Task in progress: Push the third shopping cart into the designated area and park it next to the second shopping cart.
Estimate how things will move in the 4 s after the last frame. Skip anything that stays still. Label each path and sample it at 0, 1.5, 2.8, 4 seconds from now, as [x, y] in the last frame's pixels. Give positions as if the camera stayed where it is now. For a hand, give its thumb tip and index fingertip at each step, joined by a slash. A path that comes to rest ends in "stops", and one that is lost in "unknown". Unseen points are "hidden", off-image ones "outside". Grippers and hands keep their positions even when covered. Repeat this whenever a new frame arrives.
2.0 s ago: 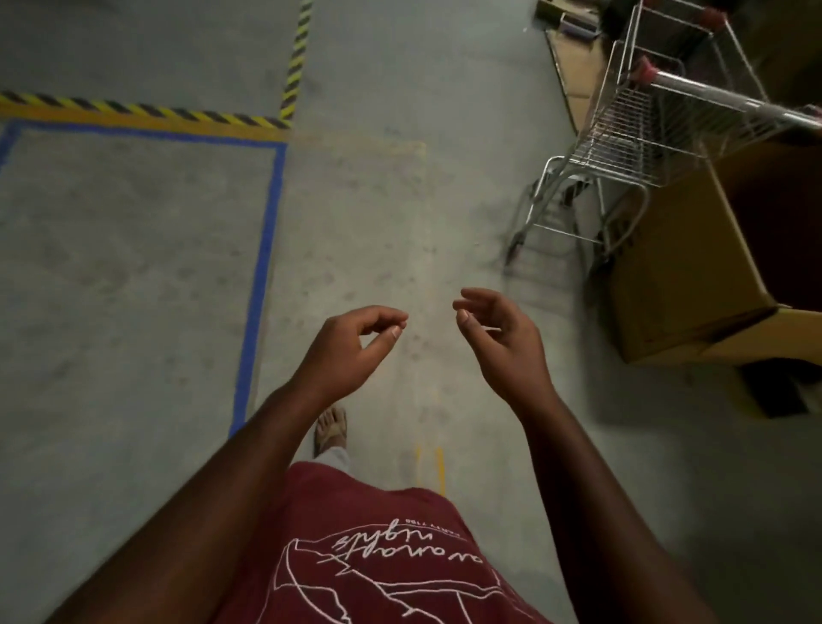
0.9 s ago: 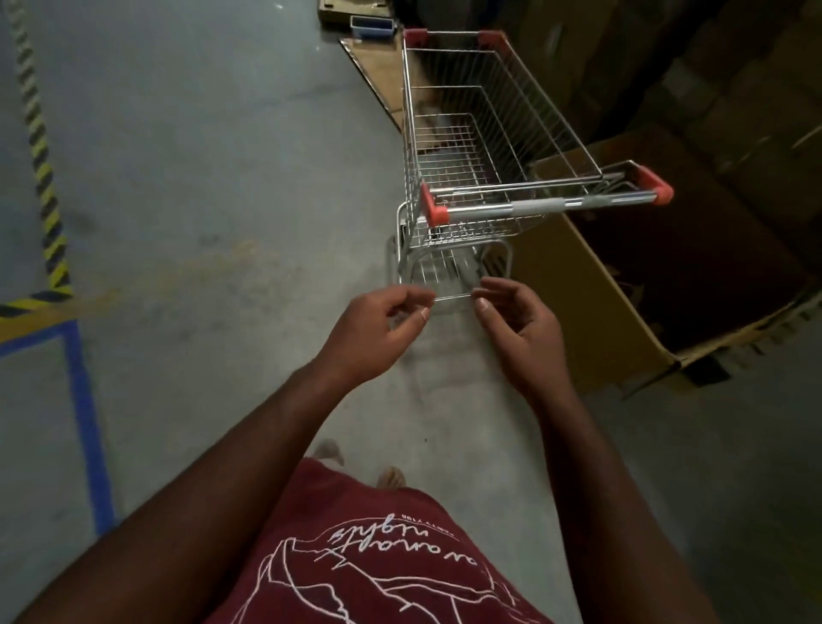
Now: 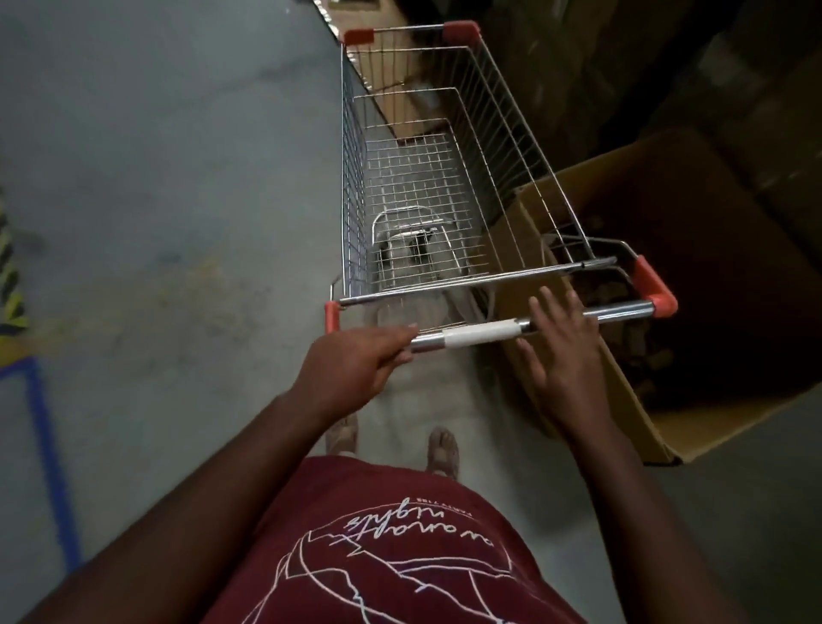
wire shopping cart with red corners: [430, 193] [91, 435] outside outside
left hand: [408, 352]/[416, 327] outside outside unknown
right hand: [522, 337]/[532, 299] outside outside unknown

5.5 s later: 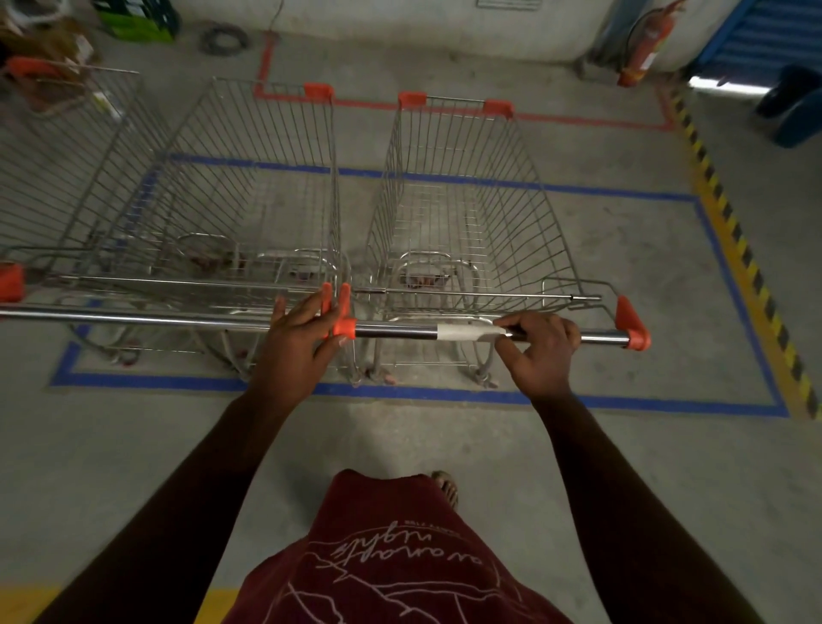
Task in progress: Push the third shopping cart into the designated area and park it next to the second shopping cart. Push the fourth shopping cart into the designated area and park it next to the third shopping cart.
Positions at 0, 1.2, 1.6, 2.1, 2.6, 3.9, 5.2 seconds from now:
wire shopping cart with red corners: [456, 225] [454, 224] [459, 228] [460, 231] outside stops
left hand: [343, 338]/[343, 296] [340, 343]/[342, 305] [341, 342]/[342, 306] [339, 341]/[340, 302] [211, 516]/[207, 492] outside outside
right hand: [499, 335]/[499, 324] [497, 340]/[496, 328] [499, 340]/[498, 327] [494, 339]/[493, 318] [265, 477]/[247, 454] outside outside

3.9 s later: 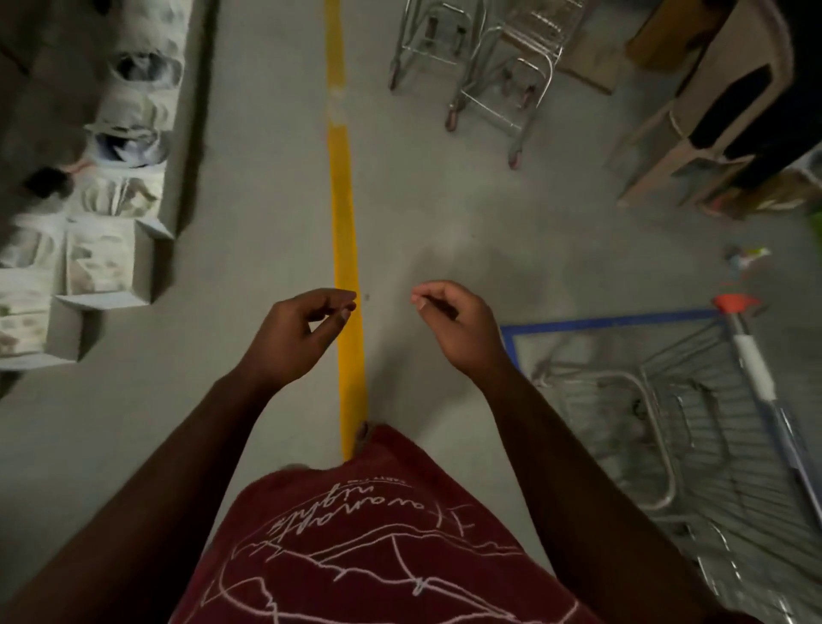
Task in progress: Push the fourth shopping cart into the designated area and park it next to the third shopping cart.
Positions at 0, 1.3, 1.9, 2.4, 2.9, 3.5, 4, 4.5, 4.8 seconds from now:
wire shopping cart with red corners: [527, 51] [527, 51] [527, 51] outside outside outside outside outside outside
left hand: [344, 310]/[354, 302] outside outside outside outside outside outside outside outside
right hand: [419, 300]/[414, 292] outside outside outside outside outside outside outside outside

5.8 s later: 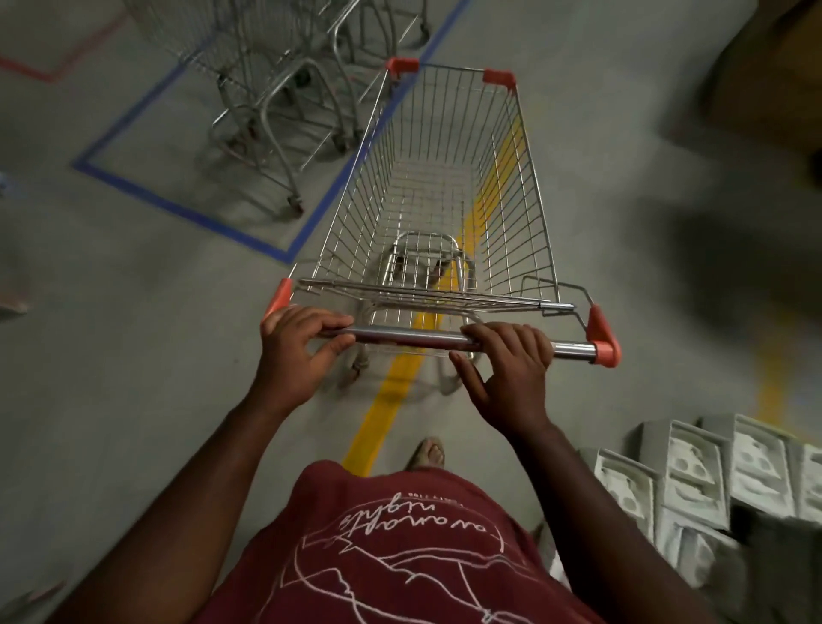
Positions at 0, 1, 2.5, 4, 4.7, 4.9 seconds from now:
wire shopping cart with red corners: [434, 212] outside outside outside outside outside
left hand: [351, 332]/[346, 320] [539, 45]/[533, 46] outside outside outside outside
right hand: [457, 349]/[471, 330] [609, 63]/[612, 65] outside outside outside outside

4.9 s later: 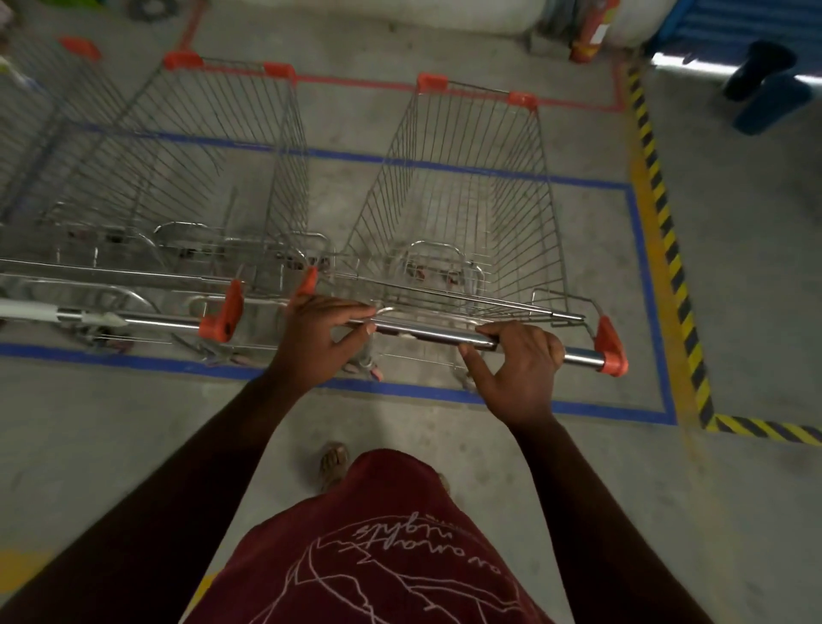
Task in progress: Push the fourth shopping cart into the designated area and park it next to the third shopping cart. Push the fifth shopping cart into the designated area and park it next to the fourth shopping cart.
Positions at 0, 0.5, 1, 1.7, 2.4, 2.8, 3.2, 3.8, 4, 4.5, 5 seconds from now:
wire shopping cart with red corners: [456, 219] [448, 221] [438, 222] [429, 226] [428, 218] [433, 216] [431, 221] [441, 228] [448, 243] [448, 243] hidden
left hand: [370, 321]/[371, 309] [314, 328]/[318, 303] [290, 334]/[301, 301] [288, 344]/[296, 315] [288, 334]/[290, 305] [284, 332]/[288, 298] [280, 332]/[288, 296] [287, 378]/[283, 331] [264, 433]/[254, 397] outside outside
right hand: [468, 344]/[485, 335] [474, 337]/[476, 331] [490, 330]/[476, 332] [459, 339]/[473, 339] [445, 338]/[472, 330] [445, 342]/[463, 325] [444, 340]/[459, 319] [443, 349]/[451, 327] [395, 385]/[394, 363] [13, 566]/outside outside

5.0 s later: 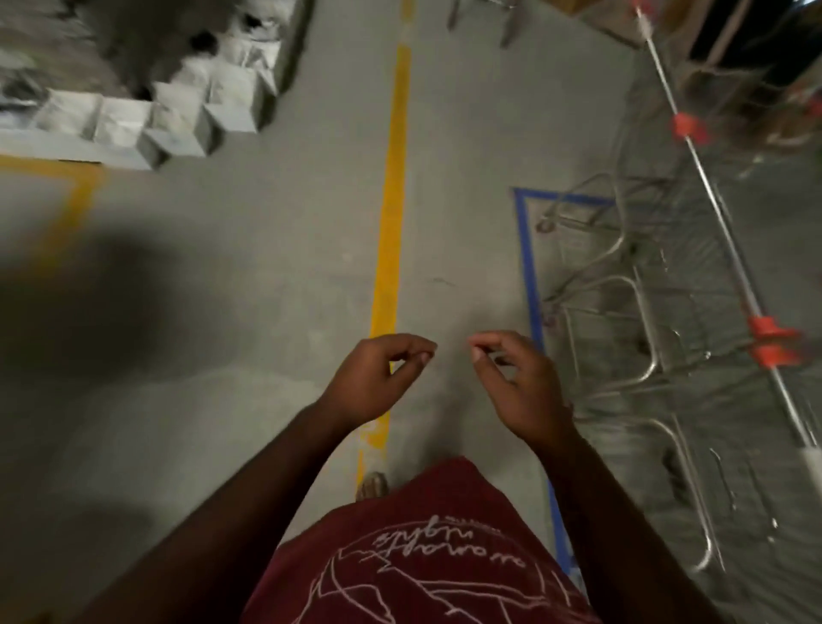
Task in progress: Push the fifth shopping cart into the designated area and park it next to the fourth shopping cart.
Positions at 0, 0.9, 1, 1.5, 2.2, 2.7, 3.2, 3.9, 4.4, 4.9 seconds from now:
wire shopping cart with red corners: [482, 15] [482, 15] [482, 15] [482, 15] [482, 15] [482, 15] outside outside outside outside
left hand: [424, 353]/[434, 351] [402, 33]/[407, 33] [396, 9]/[398, 7] outside outside outside outside outside outside outside
right hand: [475, 349]/[468, 338] [440, 10]/[435, 1] outside outside outside outside outside outside outside outside

